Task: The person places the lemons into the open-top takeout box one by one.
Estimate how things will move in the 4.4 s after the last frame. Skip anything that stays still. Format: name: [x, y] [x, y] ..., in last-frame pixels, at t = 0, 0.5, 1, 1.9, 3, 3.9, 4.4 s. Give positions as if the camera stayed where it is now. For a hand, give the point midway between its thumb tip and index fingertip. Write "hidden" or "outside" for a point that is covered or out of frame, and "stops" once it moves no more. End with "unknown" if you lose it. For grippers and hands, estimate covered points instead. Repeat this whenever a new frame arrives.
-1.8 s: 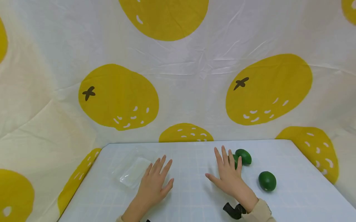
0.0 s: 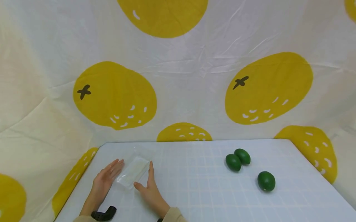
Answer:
clear plastic takeout box: [132, 169] [137, 172] [145, 174] [168, 174] [189, 174] stops
left hand: [113, 164] [119, 168] [127, 172] [151, 178] [174, 177] [172, 170] [176, 173]
right hand: [142, 173] [143, 177] [153, 178] [178, 178] [202, 174] [206, 171] [236, 156]

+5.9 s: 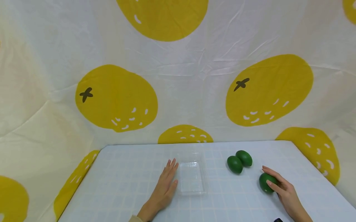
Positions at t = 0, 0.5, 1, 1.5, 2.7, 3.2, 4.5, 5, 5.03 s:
green lemon: [268, 183] [267, 182] [266, 178] [259, 166] [196, 147] [185, 162] [185, 167] [191, 171] [191, 171]
right hand: [266, 176] [263, 179] [262, 175] [256, 162] [192, 147] [181, 164] [184, 168] [191, 162] [192, 161]

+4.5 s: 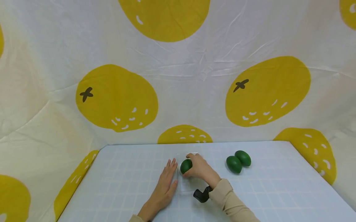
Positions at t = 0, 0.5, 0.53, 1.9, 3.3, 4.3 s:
green lemon: [234, 165] [234, 165] [234, 165] [234, 165] [222, 162] [197, 173]
right hand: [184, 168] [191, 162] [192, 161] [234, 167] [220, 165] [196, 176]

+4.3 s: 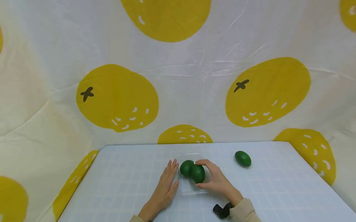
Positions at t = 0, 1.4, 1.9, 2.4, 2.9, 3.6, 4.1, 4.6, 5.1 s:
green lemon: [243, 158] [243, 158] [243, 158] [243, 158] [243, 158] [242, 160] [242, 161] [238, 161] [228, 156]
right hand: [196, 176] [194, 180] [215, 164] [241, 154] [241, 158] [239, 163] [239, 164] [236, 164] [227, 160]

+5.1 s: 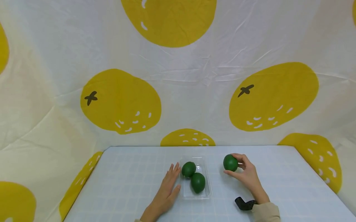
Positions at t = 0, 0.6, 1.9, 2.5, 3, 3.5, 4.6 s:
green lemon: [230, 163] [214, 163] [188, 185] stops
right hand: [229, 165] [213, 166] [184, 189] [184, 187] [185, 188] [185, 187] [186, 184]

